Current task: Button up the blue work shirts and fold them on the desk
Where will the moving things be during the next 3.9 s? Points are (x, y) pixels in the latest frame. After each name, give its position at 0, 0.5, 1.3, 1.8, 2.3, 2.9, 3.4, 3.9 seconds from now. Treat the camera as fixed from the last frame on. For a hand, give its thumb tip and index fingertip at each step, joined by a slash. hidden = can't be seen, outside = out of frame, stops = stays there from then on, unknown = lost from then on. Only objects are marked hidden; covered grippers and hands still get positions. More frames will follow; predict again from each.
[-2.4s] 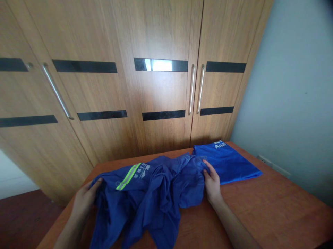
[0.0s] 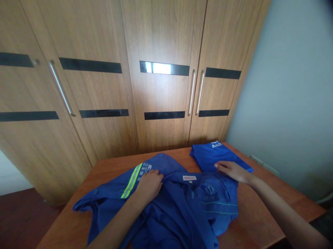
blue work shirt with reflective stripe: (164, 204) (163, 205) (164, 207) (167, 203) (166, 203) (164, 203) (177, 160) (167, 189)
left hand: (161, 183)/(162, 182) (152, 164)/(152, 163) (168, 185)/(168, 183) (167, 173)/(169, 177) (153, 157)/(153, 161) (147, 156)/(152, 156) (135, 59)/(141, 41) unknown
right hand: (216, 167)/(217, 172) (214, 164)/(214, 165) (219, 147)/(217, 144) (226, 152)/(222, 148) (216, 155)/(219, 162) (218, 156)/(208, 152) (226, 60)/(215, 50) (167, 131)/(166, 127)

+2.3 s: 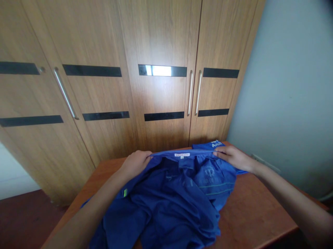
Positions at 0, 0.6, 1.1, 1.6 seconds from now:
blue work shirt with reflective stripe: (165, 201) (163, 201) (173, 159) (167, 188)
left hand: (152, 156)/(153, 161) (147, 156)/(152, 156) (131, 66)/(136, 48) unknown
right hand: (214, 154)/(218, 161) (215, 155)/(206, 151) (216, 62)/(207, 53) (166, 131)/(165, 127)

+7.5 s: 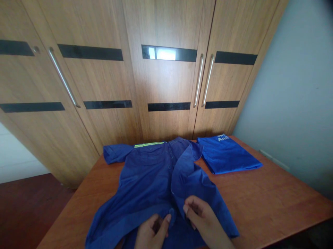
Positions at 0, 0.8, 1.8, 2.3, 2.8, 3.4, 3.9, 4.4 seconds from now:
left hand: (171, 214)/(166, 236) (168, 218)/(166, 236) (171, 217)/(168, 235) (170, 217)/(170, 237) (170, 219)/(171, 236) (170, 222)/(174, 222) (172, 223)/(170, 247) (176, 227)/(185, 232)
right hand: (184, 204)/(186, 213) (182, 222)/(180, 223) (179, 219)/(170, 219) (178, 212)/(173, 212) (177, 209)/(175, 209) (178, 212)/(177, 207) (180, 220)/(174, 221) (177, 220)/(179, 228)

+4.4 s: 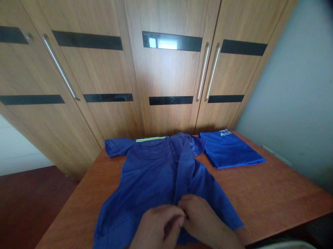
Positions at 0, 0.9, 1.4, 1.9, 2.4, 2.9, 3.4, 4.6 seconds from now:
left hand: (178, 219)/(187, 223) (170, 190)/(174, 190) (172, 180)/(176, 183) (173, 182)/(178, 184) (173, 183)/(179, 183) (173, 183)/(179, 184) (173, 181)/(176, 183) (178, 184)/(177, 191)
right hand: (178, 211)/(181, 219) (182, 188)/(179, 191) (184, 186)/(179, 185) (185, 187)/(180, 188) (184, 190)/(180, 187) (180, 200)/(177, 178) (180, 194)/(175, 181) (184, 187)/(181, 191)

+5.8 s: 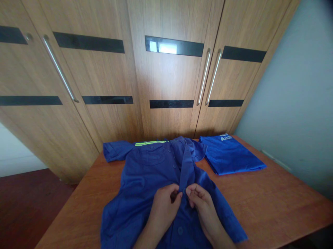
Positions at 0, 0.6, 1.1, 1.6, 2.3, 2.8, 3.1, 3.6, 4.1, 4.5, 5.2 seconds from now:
blue work shirt with reflective stripe: (169, 195) (169, 195) (169, 197) (169, 194) (167, 188) (168, 190) stops
left hand: (180, 195)/(181, 201) (176, 195)/(178, 198) (171, 205)/(169, 211) (174, 168)/(175, 168) (171, 164)/(172, 163) (173, 170)/(176, 169) (173, 174)/(176, 173) (173, 162)/(173, 163) (174, 162)/(174, 162) (174, 162)/(176, 163) (176, 165)/(180, 165)
right hand: (188, 189)/(186, 196) (183, 191)/(180, 193) (185, 204)/(180, 202) (184, 166)/(181, 168) (182, 169)/(176, 162) (180, 168)/(181, 158) (182, 166)/(178, 164) (183, 161)/(181, 161) (184, 159)/(181, 159) (183, 159)/(181, 159) (180, 166)/(177, 165)

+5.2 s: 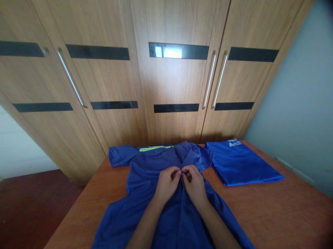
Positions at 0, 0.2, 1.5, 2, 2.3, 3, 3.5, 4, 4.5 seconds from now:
left hand: (180, 173)/(184, 173) (181, 172)/(183, 174) (180, 173)/(182, 172) (176, 174)/(179, 171) (175, 182)/(177, 181) (174, 170)/(177, 170) (177, 165)/(176, 164) (174, 153)/(171, 156) (182, 156)/(181, 157)
right hand: (185, 174)/(182, 173) (184, 175)/(181, 173) (187, 171)/(184, 169) (183, 175)/(180, 174) (185, 181)/(180, 182) (191, 173)/(189, 176) (187, 167)/(189, 162) (192, 156)/(191, 154) (187, 156)/(183, 154)

